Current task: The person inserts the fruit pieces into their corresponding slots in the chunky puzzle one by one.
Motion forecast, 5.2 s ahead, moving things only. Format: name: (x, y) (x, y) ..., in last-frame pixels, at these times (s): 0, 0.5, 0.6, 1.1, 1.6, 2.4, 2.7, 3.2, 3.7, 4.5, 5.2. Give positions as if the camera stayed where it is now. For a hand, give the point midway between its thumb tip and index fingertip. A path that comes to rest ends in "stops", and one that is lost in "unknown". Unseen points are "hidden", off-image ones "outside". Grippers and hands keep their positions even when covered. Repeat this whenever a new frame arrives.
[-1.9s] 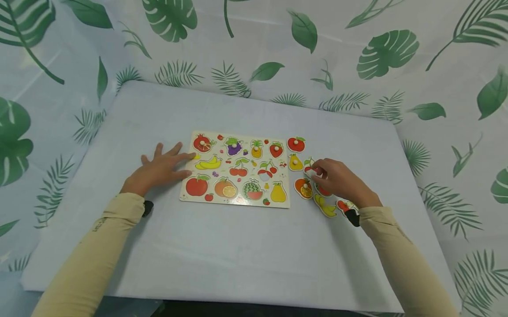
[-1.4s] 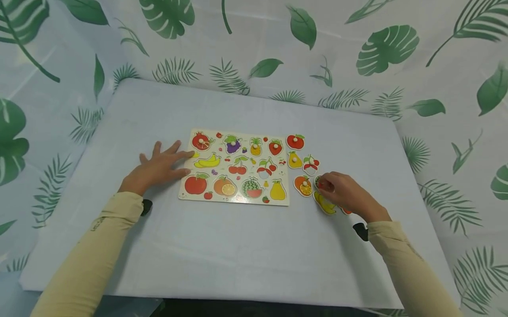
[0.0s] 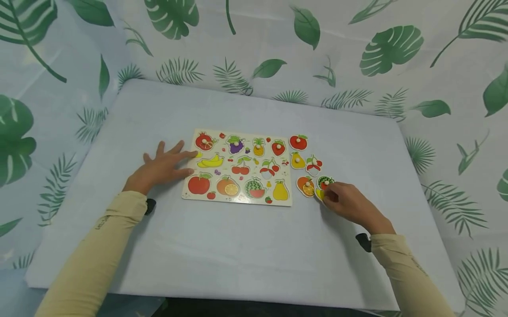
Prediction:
yellow banana puzzle piece: (321, 195) (314, 186) (312, 185) (288, 177) (258, 171) (213, 167) (204, 166) (202, 167) (202, 168) (206, 167) (210, 166)
right hand: (332, 200) (327, 191) (323, 189) (300, 181) (271, 172) (229, 165) (220, 162) (216, 166) (217, 169) (220, 165) (248, 160)

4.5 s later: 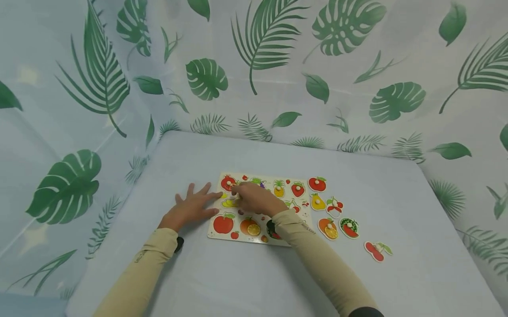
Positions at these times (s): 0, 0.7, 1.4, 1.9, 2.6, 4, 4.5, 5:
red cherry puzzle piece: (377, 251) (377, 251) (377, 251) (377, 251) (377, 251) (374, 245) (362, 233) (337, 221)
right hand: (243, 200) (269, 196) (300, 200) (325, 207) (363, 227) (383, 244) (369, 232) (345, 220)

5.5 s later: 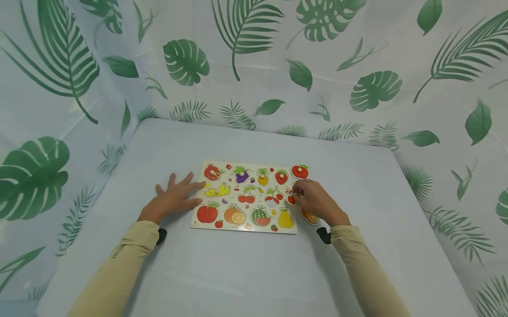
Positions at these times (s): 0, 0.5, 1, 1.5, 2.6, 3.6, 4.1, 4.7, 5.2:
red cherry puzzle piece: (293, 198) (266, 192) (247, 193) (243, 195) (244, 195) stops
right hand: (301, 196) (274, 188) (256, 189) (251, 192) (251, 193) (263, 187) (292, 183) (320, 183) (323, 190)

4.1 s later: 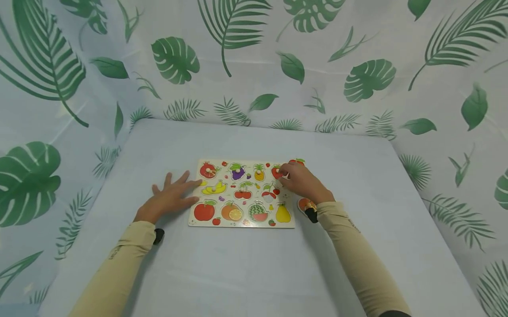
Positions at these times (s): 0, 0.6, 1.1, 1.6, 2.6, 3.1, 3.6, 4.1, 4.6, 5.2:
red and white lychee puzzle piece: (311, 186) (311, 186) (311, 185) (310, 186) (298, 180) (284, 183) (270, 189) stops
right hand: (288, 178) (316, 177) (319, 183) (320, 186) (309, 178) (295, 181) (280, 187) (278, 191) stops

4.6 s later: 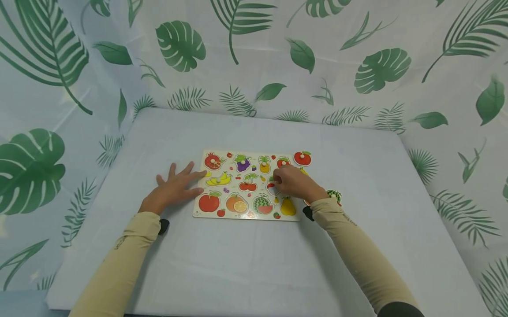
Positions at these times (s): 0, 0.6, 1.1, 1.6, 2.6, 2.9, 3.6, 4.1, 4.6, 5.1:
red apple puzzle piece: (302, 158) (302, 158) (302, 158) (302, 158) (302, 158) (302, 158) (299, 158) (298, 157) (285, 155) (262, 157)
right hand: (283, 184) (283, 185) (283, 184) (292, 179) (311, 153) (308, 151) (309, 157) (309, 156) (295, 155) (272, 157)

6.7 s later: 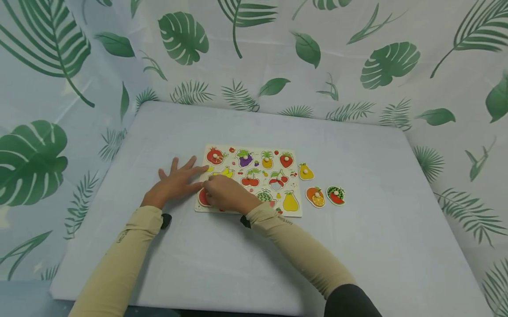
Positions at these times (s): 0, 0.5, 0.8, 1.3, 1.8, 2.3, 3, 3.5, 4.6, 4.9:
right hand: (215, 194) (215, 194) (215, 194) (215, 194) (214, 193) (227, 189) (265, 179) (298, 179) (323, 196) (324, 197)

